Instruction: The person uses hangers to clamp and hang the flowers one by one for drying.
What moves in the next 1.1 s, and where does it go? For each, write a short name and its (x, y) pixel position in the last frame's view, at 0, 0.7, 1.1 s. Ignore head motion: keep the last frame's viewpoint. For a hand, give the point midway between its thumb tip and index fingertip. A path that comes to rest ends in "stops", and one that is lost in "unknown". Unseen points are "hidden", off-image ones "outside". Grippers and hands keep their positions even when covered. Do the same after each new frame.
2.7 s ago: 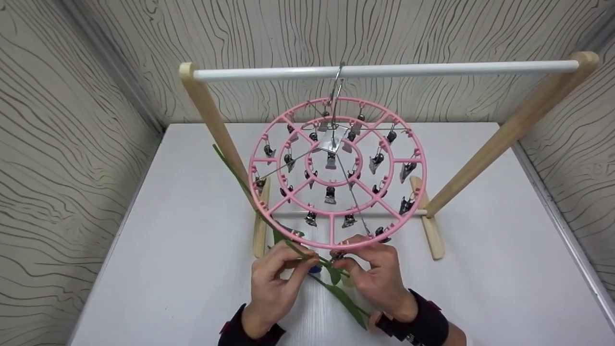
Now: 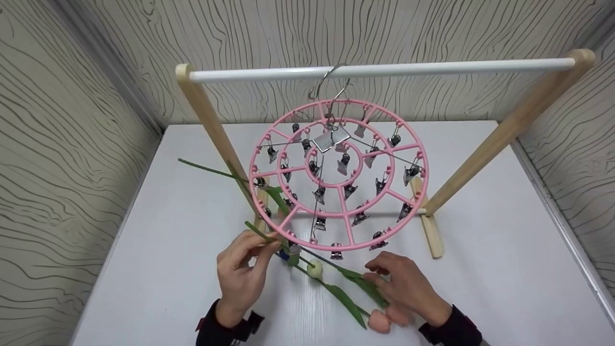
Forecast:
white tulip with green stem: (286, 248) (277, 244) (273, 241)
left hand: (286, 248) (277, 243) (272, 240)

